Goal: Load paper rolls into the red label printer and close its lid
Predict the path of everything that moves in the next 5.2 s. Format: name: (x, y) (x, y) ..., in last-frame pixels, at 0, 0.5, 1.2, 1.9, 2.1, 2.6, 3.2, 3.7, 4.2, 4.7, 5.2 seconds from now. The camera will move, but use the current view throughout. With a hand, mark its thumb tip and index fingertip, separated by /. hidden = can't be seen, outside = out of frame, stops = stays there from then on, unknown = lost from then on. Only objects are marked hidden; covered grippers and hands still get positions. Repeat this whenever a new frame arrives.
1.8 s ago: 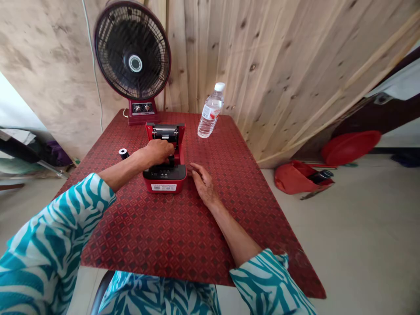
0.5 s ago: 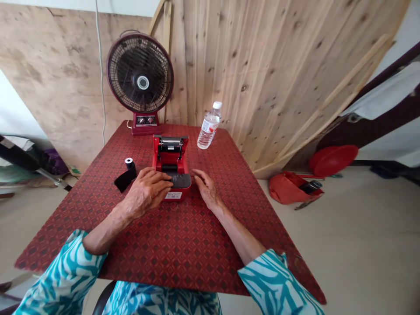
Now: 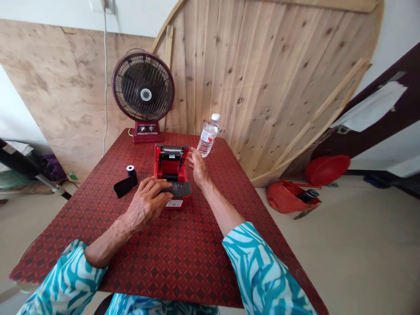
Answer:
left hand: (168, 197)/(173, 197) (167, 200)/(174, 200) (151, 174)/(149, 167) (155, 178)/(155, 170) (155, 183)/(156, 172) (156, 183)/(156, 172) (156, 184)/(157, 172) (156, 183)/(157, 172) (157, 183)/(157, 172) (162, 173)/(162, 169) (171, 174)/(173, 174)
right hand: (193, 152)/(188, 149) (193, 147)/(184, 150) (187, 174)/(186, 166) (192, 177)/(188, 170) (191, 179)/(185, 172) (192, 178)/(186, 172) (192, 179)/(186, 172) (193, 178)/(186, 171) stops

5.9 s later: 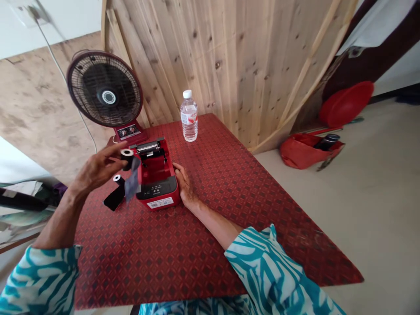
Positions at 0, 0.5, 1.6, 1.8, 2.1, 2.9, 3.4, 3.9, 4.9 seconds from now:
black paper roll with white core: (127, 159) (130, 170) stops
black paper roll with white core: (119, 182) (119, 182) (147, 172) (156, 172) (155, 176) (156, 178) (154, 177) hidden hidden
left hand: (128, 164)/(129, 147) (132, 169)/(127, 165) (147, 178)/(151, 166) (153, 174)/(158, 168) (156, 176)/(163, 174) (156, 190)/(160, 190) (157, 204)/(161, 196) (156, 204)/(159, 194) (140, 188)/(141, 177)
right hand: (177, 170)/(171, 164) (177, 170)/(172, 164) (177, 170)/(171, 164) (176, 170)/(171, 164) (176, 170)/(170, 164) (176, 170)/(171, 164) (170, 150)/(164, 146) (171, 166)/(171, 167) (177, 170)/(174, 164)

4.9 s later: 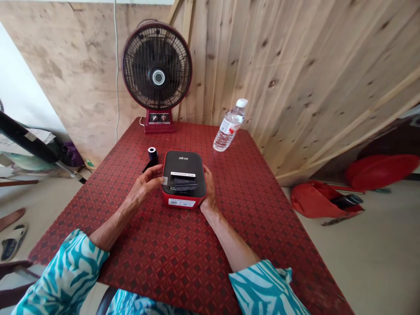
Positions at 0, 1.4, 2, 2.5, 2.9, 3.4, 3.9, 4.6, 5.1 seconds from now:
black paper roll with white core: (153, 155) (153, 155) (153, 155) (153, 155) (153, 155) (153, 155) (150, 149) (181, 170) (187, 176)
black paper roll with white core: hidden (181, 171) (181, 171) (186, 171) (132, 149) (135, 161) stops
left hand: (164, 178)/(164, 166) (172, 166)/(175, 161) (181, 173)/(184, 174) (184, 175)/(192, 172) (134, 152)/(135, 142) (141, 155)/(142, 148) (148, 150)/(147, 145) (184, 172)/(182, 167) (189, 175)/(188, 171)

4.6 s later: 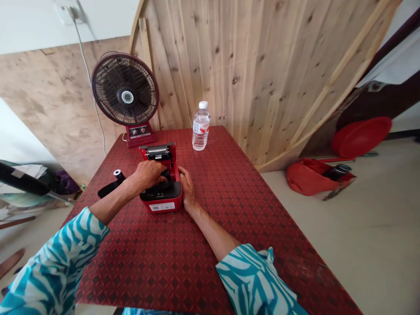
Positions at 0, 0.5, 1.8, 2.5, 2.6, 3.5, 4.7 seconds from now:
left hand: (164, 178)/(163, 174) (164, 180)/(166, 176) (159, 206)/(164, 197) (140, 189)/(146, 182) (139, 187)/(142, 177) (145, 189)/(148, 176) (161, 178)/(170, 167)

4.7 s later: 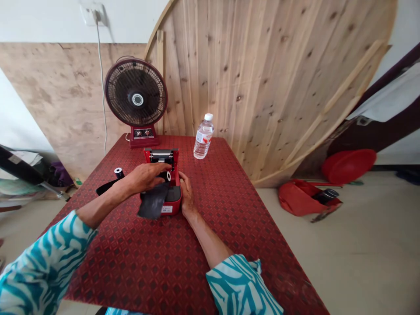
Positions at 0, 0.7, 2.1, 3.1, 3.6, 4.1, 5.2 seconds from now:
black paper roll with white core: (164, 177) (139, 171) stops
black paper roll with white core: (119, 174) (119, 174) (160, 179) (161, 183) (159, 183) hidden hidden
left hand: (162, 181)/(172, 171) (140, 171)/(140, 167) (161, 182)/(165, 178) (161, 191)/(163, 189) (157, 204)/(163, 202) (153, 207)/(162, 204) (144, 188)/(144, 180)
right hand: (181, 180)/(177, 173) (182, 180)/(178, 174) (181, 179)/(177, 173) (181, 180)/(177, 173) (182, 173)/(179, 166) (182, 167)/(177, 170) (182, 179)/(179, 173)

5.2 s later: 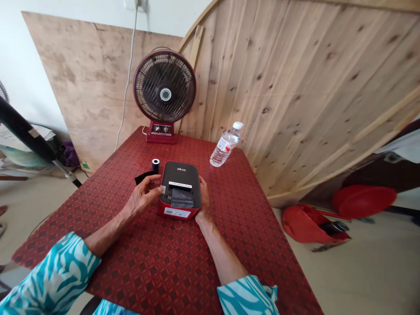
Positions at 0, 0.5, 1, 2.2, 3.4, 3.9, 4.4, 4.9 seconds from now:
black paper roll with white core: (156, 165) (156, 165) (156, 165) hidden (156, 166) (150, 150) (184, 178) (189, 184)
black paper roll with white core: hidden hidden (179, 179) (186, 177) (160, 174) stops
left hand: (162, 187)/(161, 178) (162, 189)/(163, 179) (162, 191)/(163, 179) (178, 182)/(183, 176) (152, 165)/(155, 159) (149, 149)/(147, 142) (180, 180)/(183, 173) (185, 181)/(184, 177)

